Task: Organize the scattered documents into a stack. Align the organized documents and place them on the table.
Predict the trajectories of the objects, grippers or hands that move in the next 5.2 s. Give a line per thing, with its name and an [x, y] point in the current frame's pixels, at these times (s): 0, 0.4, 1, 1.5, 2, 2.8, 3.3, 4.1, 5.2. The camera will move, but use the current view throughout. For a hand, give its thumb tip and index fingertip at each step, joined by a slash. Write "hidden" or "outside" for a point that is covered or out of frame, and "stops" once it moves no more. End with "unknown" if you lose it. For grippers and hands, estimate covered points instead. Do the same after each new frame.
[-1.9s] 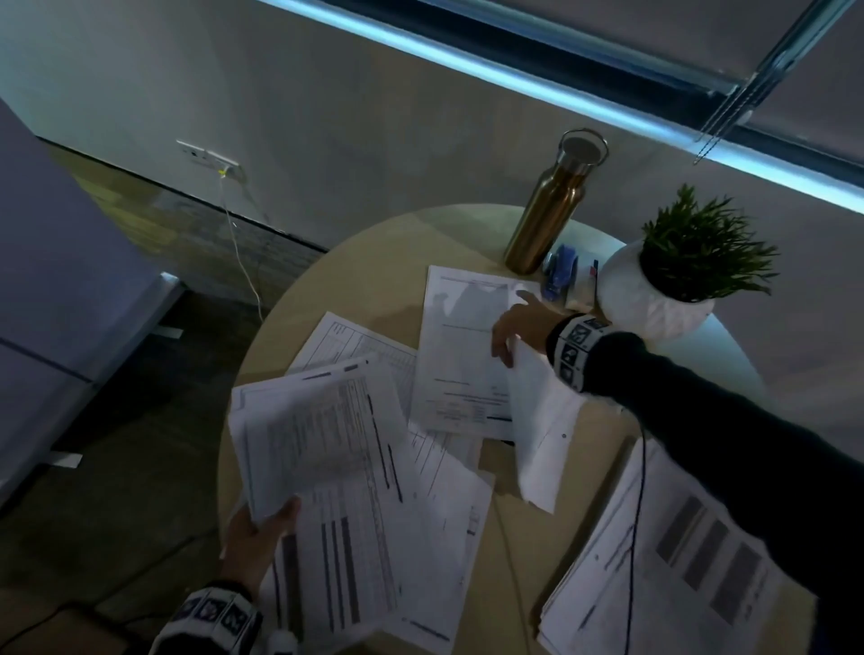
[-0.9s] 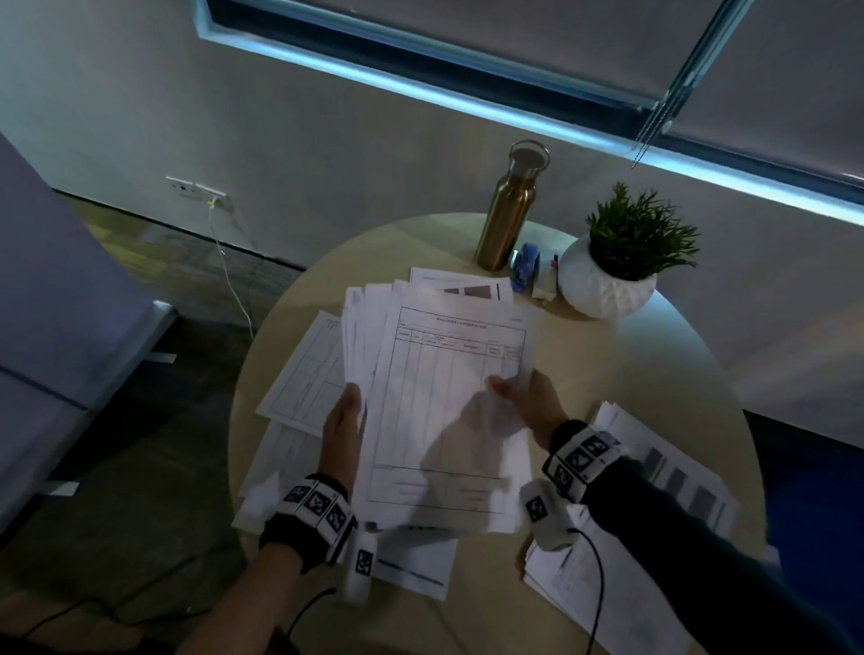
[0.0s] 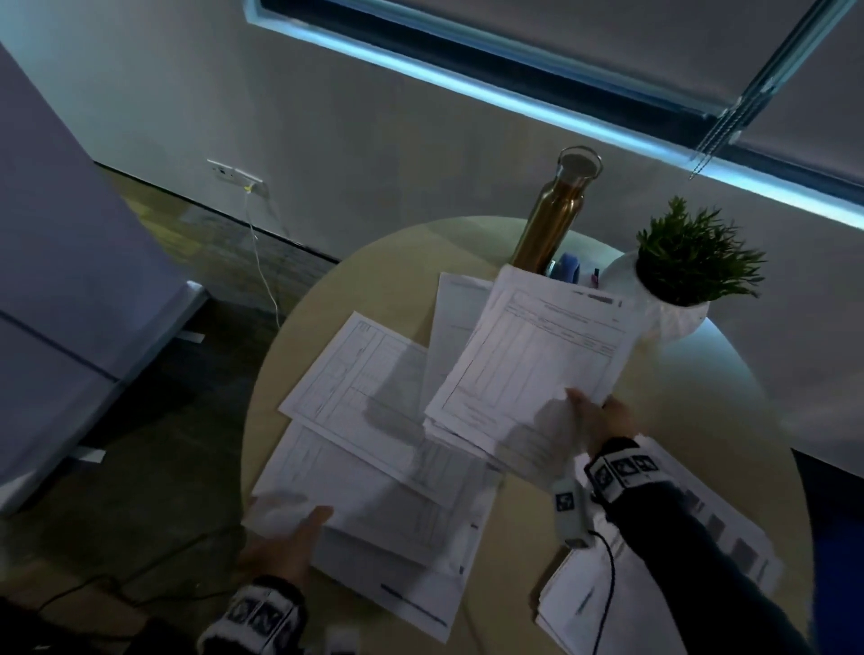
stack of printed documents: [531, 375] [463, 364] [432, 416] [452, 428] [474, 399] [657, 570] [625, 610] [583, 455] [552, 462]
faintly printed form sheet: [358, 497] [359, 479] hidden hidden hidden hidden hidden hidden hidden
sheet with bold heading: [405, 581] [402, 553] hidden hidden hidden hidden hidden hidden hidden
left hand: [342, 498]/[291, 512] [366, 453]/[309, 491] [360, 390]/[349, 388] [394, 377]/[395, 376] [421, 383]/[408, 350] [602, 532]/[579, 522] [591, 549]/[559, 505] [524, 442]/[505, 402] [504, 447]/[481, 399]
right hand: [566, 388]/[576, 396] [497, 356]/[526, 355] [483, 390]/[499, 386] [482, 436]/[491, 420] [510, 422]/[522, 406] [711, 582]/[719, 577] [668, 612]/[690, 614] [612, 505]/[662, 472] [585, 497]/[613, 484]

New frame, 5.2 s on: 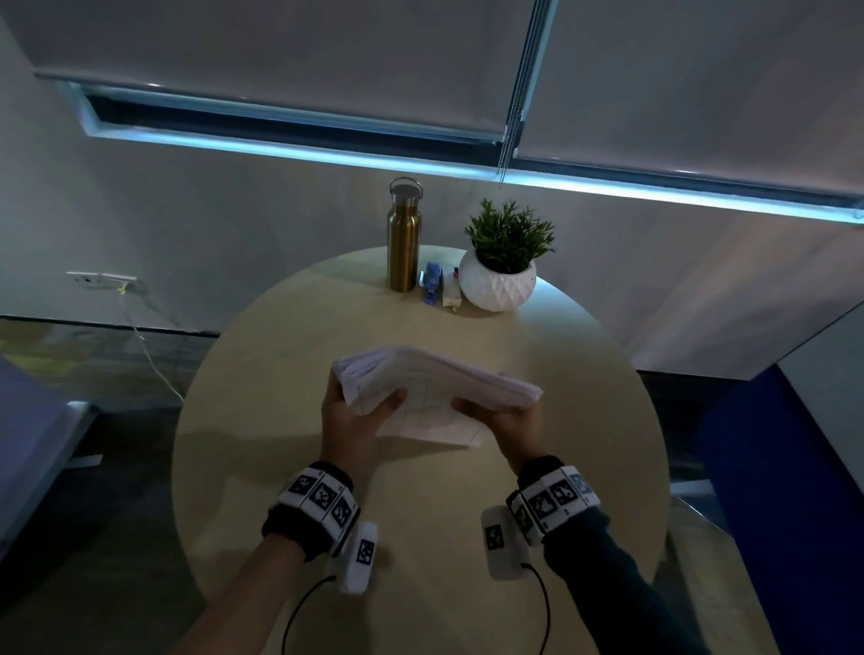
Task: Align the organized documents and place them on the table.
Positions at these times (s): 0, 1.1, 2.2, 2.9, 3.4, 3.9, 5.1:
stack of printed documents: [432, 392] [407, 492] [419, 442] [424, 435] [424, 439] [419, 426] [432, 403]
left hand: [398, 397]/[371, 370] [345, 490]/[335, 487] [319, 407]/[319, 410] [319, 392]/[322, 411] [354, 418]/[337, 407] [328, 422]/[332, 416] [368, 390]/[373, 386]
right hand: [459, 405]/[470, 385] [485, 501]/[484, 488] [514, 415]/[499, 420] [482, 432]/[485, 428] [477, 435]/[483, 425] [482, 431]/[485, 422] [485, 400]/[483, 387]

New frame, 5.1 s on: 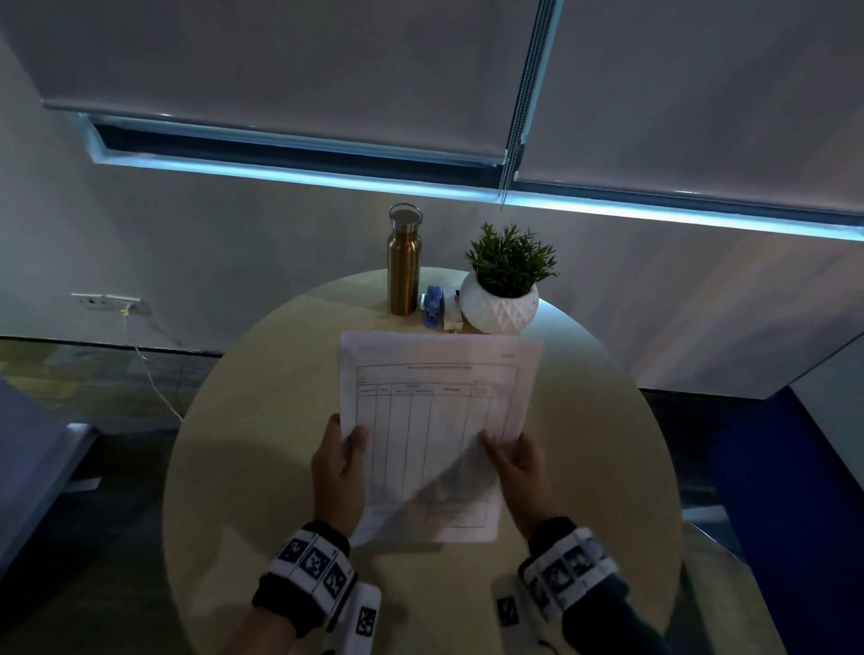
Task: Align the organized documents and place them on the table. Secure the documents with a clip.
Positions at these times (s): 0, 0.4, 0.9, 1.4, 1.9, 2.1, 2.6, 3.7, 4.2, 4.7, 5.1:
stack of printed documents: [432, 435] [430, 483] [425, 501] stops
left hand: [362, 428]/[368, 423] [373, 455]/[372, 464] [369, 516]/[349, 501] [361, 573]/[360, 535] [414, 587]/[436, 482] [417, 572]/[444, 476] [444, 511]/[428, 457] [413, 430]/[420, 416] [412, 411]/[419, 405] [416, 405]/[421, 402] [419, 407]/[422, 406]
right hand: [486, 437]/[483, 423] [486, 463]/[484, 467] [474, 510]/[493, 484] [492, 564]/[486, 537] [485, 381]/[481, 374] [476, 349]/[471, 341] [456, 331]/[451, 327] [440, 634]/[441, 648] [419, 635]/[418, 648] [417, 622]/[416, 637] [420, 619]/[418, 629]

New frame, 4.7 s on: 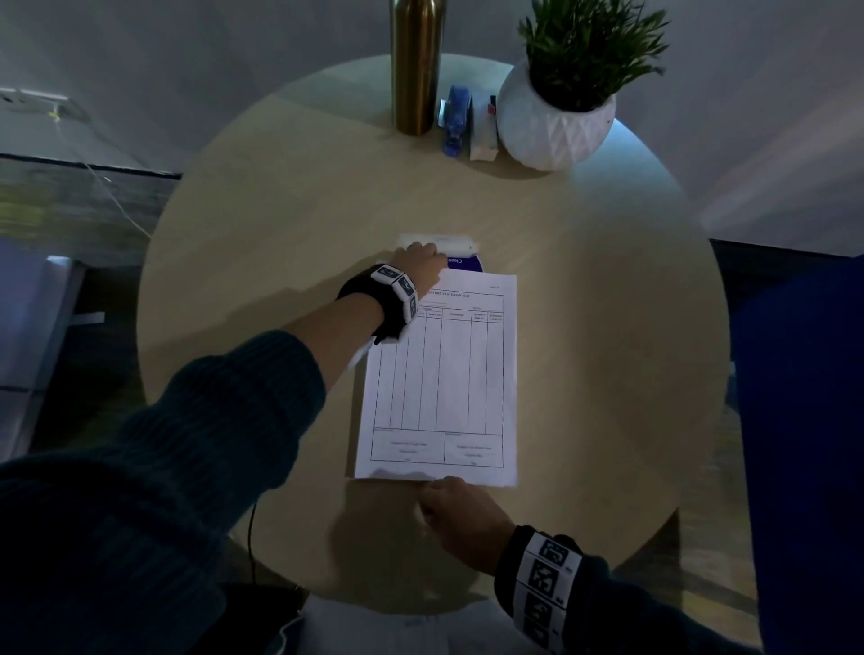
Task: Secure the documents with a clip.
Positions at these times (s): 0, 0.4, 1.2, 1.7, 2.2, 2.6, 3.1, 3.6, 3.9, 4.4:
small paper clip: hidden hidden [448, 397] [444, 282] [442, 279] [448, 269] stops
left hand: [432, 268]/[438, 261] [435, 270]/[439, 266] [428, 272]/[440, 263] [431, 292]/[428, 291] [438, 284]/[431, 285] [431, 282]/[431, 272] [426, 274]/[430, 275] [433, 279]/[431, 279] [433, 275]/[436, 274] [435, 272]/[437, 274]
right hand: [432, 503]/[430, 513] [435, 499]/[432, 505] [449, 393]/[449, 395] [447, 287]/[450, 285] [443, 287]/[449, 280] [456, 275]/[457, 268] [460, 263]/[449, 256] [459, 251]/[446, 252] [456, 256]/[442, 252] [452, 270]/[452, 260]

